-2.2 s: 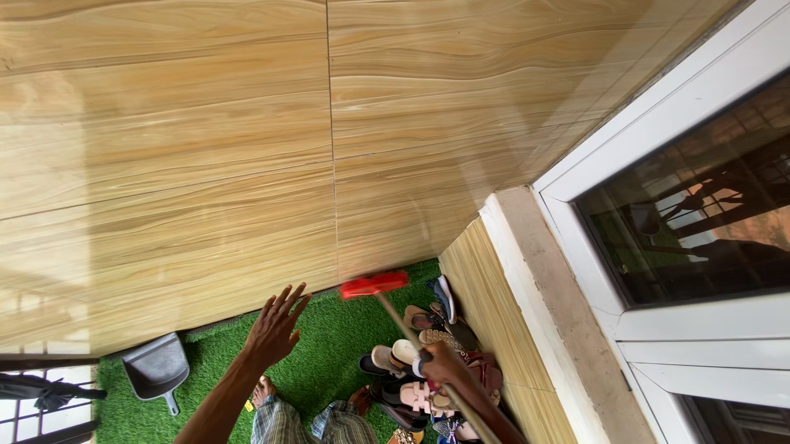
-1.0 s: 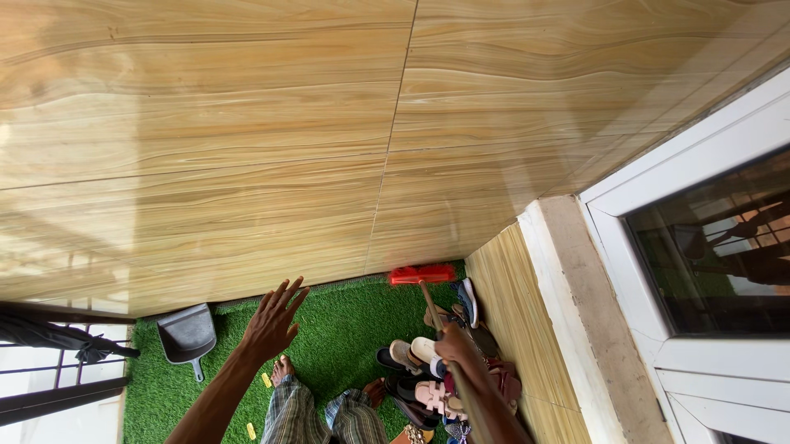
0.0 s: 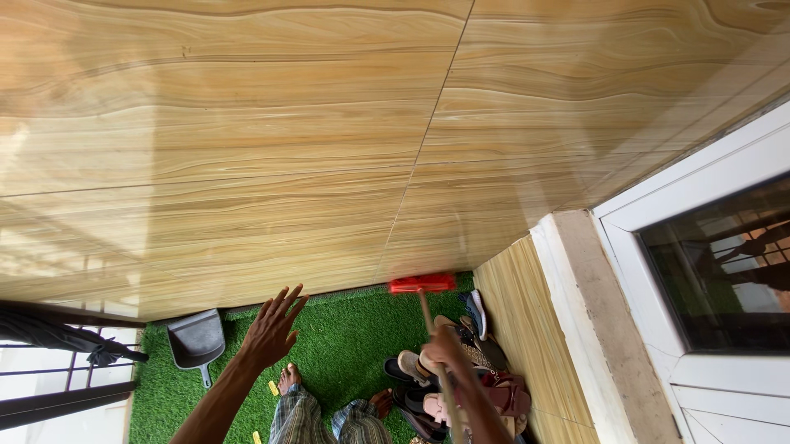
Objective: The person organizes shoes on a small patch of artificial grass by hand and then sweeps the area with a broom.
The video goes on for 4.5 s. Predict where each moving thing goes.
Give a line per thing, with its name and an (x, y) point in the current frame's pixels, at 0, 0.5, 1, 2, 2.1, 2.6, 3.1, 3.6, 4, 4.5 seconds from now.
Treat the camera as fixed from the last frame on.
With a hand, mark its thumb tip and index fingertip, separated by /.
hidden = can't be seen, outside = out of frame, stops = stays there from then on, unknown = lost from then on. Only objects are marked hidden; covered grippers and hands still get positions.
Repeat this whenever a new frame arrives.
red broom with metal handle: (421, 284) (320, 307) (432, 292) (379, 302) (397, 297) (252, 352) (418, 308) (286, 355) (383, 319) (459, 310)
left hand: (297, 334)/(304, 297) (287, 333)/(296, 293) (277, 332)/(289, 292) (260, 334)/(272, 296) (260, 335)/(271, 296) (258, 336)/(272, 296) (275, 335)/(288, 297) (285, 332)/(302, 296) (296, 329)/(311, 295) (317, 341)/(329, 306)
right hand: (426, 350)/(431, 342) (390, 409)/(388, 379) (434, 358)/(442, 349) (412, 398)/(419, 387) (412, 382)/(419, 377) outside/(314, 442) (431, 410)/(437, 393) outside/(340, 427) (411, 426)/(416, 404) (456, 398)/(461, 397)

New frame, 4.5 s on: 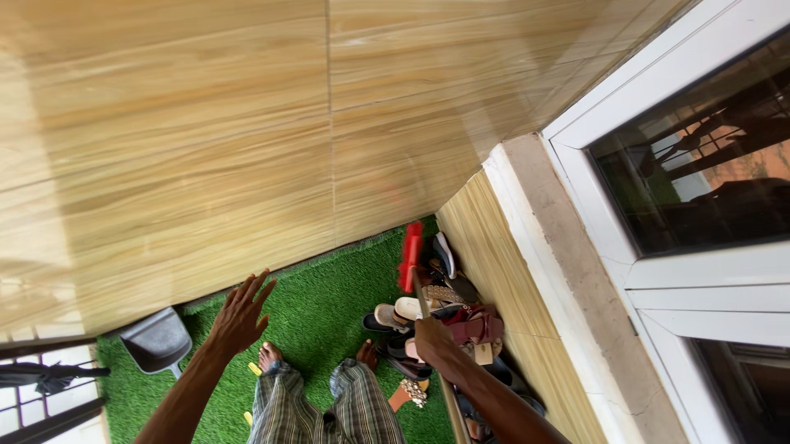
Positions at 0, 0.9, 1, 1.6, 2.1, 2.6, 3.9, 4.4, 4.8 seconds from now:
red broom with metal handle: (411, 257) (387, 264) (370, 270) (381, 259) (300, 282) (349, 264) (353, 259) (331, 262) (193, 336)
left hand: (269, 318)/(273, 280) (282, 333)/(278, 295) (278, 335)/(273, 297) (240, 344)/(237, 305) (213, 344)/(210, 303) (220, 340)/(216, 299) (182, 358)/(172, 318) (175, 360)/(164, 320) (165, 361)/(152, 321)
right hand: (420, 340)/(426, 338) (397, 314)/(403, 310) (389, 312)/(393, 310) (394, 313)/(400, 312) (370, 346)/(365, 337) (353, 316)/(353, 304) (360, 320)/(367, 317) (344, 335)/(353, 319) (272, 394)/(270, 368)

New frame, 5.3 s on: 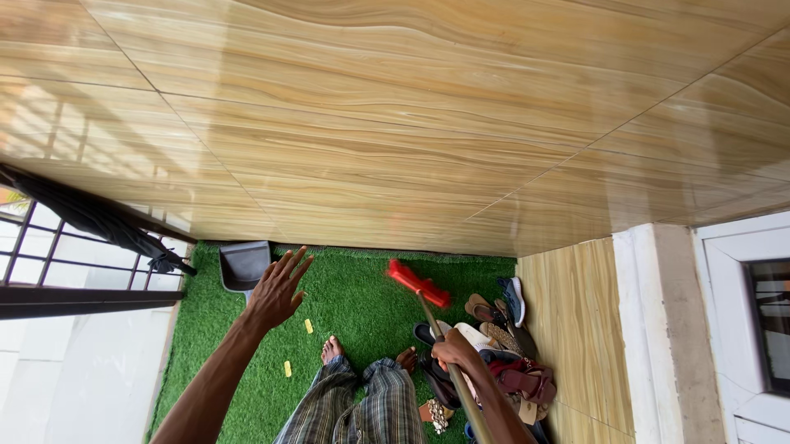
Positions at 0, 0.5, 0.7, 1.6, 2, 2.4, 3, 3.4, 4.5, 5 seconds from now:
red broom with metal handle: (418, 284) (295, 276) (317, 281) (348, 277) (456, 278) (469, 271) (408, 279) (515, 274) (452, 257) (423, 272)
left hand: (305, 294)/(309, 257) (283, 304)/(285, 265) (281, 303)/(283, 264) (296, 309)/(305, 270) (321, 310)/(326, 274) (321, 313)/(327, 276) (375, 298)/(387, 261) (406, 297)/(416, 264) (381, 294)/(393, 259) (345, 292)/(359, 255)
right hand: (436, 354)/(443, 346) (384, 348)/(385, 348) (413, 352)/(416, 359) (424, 349)/(424, 352) (483, 349)/(489, 342) (465, 343)/(470, 332) (463, 376)/(465, 355) (568, 363)/(565, 343) (450, 335)/(451, 324) (475, 373)/(475, 365)

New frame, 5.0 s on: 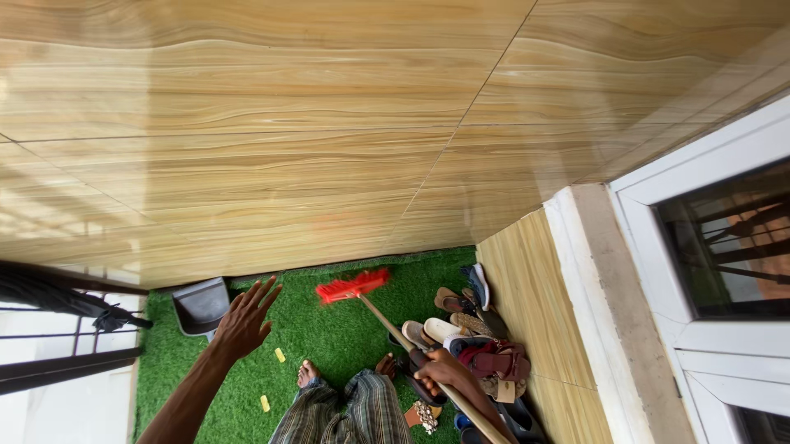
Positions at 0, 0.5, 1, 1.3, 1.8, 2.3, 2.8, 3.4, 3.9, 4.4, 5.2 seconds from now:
red broom with metal handle: (353, 286) (455, 251) (438, 250) (437, 255) (448, 255) (357, 271) (423, 271) (230, 305) (313, 294) (367, 294) (371, 311)
left hand: (272, 324)/(279, 284) (293, 321)/(300, 282) (301, 324)/(304, 285) (313, 315)/(318, 278) (321, 310)/(330, 272) (299, 319)/(307, 280) (262, 336)/(267, 294) (217, 348)/(215, 307) (209, 356)/(207, 314) (226, 383)/(222, 341) (231, 405)/(222, 364)
right hand: (418, 375)/(420, 367) (451, 305)/(454, 318) (447, 304)/(450, 307) (488, 325)/(489, 323) (455, 294)/(458, 300) (427, 334)/(428, 337) (431, 328)/(430, 317) (295, 356)/(298, 366) (367, 344)/(370, 352) (401, 349)/(401, 355) (378, 356)/(383, 360)

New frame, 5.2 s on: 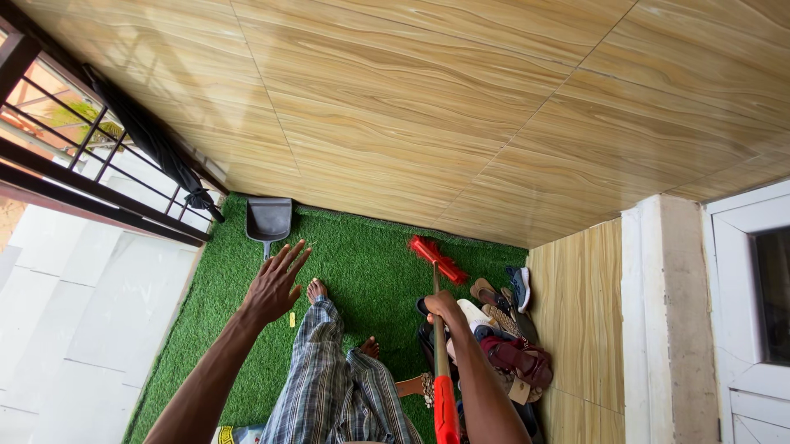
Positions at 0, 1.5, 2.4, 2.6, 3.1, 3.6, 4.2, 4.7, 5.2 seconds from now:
red broom with metal handle: (437, 260) (395, 252) (383, 253) (321, 278) (358, 279) (402, 282) (379, 270) (345, 276) (346, 274)
left hand: (300, 289)/(305, 250) (242, 267)/(250, 229) (242, 267)/(251, 230) (241, 271)/(253, 233) (271, 266)/(292, 231) (349, 272)/(380, 248) (382, 240)/(408, 211) (354, 220)/(371, 184) (344, 230)/(368, 193)
right hand: (431, 303)/(434, 309) (370, 302)/(373, 308) (355, 321)/(364, 315) (340, 356)/(344, 344) (354, 364)/(368, 342) (448, 290)/(426, 283) (406, 227)/(409, 232) (365, 213)/(373, 215) (373, 206)/(388, 197)

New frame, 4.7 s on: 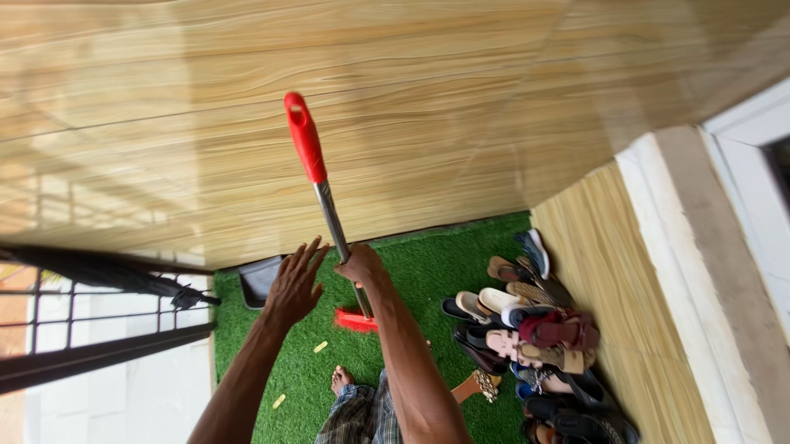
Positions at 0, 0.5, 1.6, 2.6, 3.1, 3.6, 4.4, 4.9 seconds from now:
red broom with metal handle: (359, 321) (359, 318) (388, 328) stops
stack of maroon sandals: (558, 331) (558, 331) (558, 331) (575, 366) (553, 342) (512, 276) (499, 239) (526, 245)
blue-grey sneaker with white sole: (533, 252) (533, 252) (533, 252) (533, 252) (533, 252) (533, 252) (545, 269) (536, 270)
left hand: (324, 286)/(325, 245) (316, 301)/(324, 257) (520, 361)/(548, 339) (562, 370)/(551, 356) (541, 343)/(523, 328) (505, 284)/(495, 278) (493, 246)/(487, 240) (516, 258)/(509, 239)
right hand: (337, 269)/(347, 267) (343, 259)/(356, 244) (549, 404)/(552, 408) (554, 378)/(541, 373) (537, 350)/(529, 346) (516, 293)/(519, 301) (560, 284)/(569, 281) (560, 280)/(570, 278)

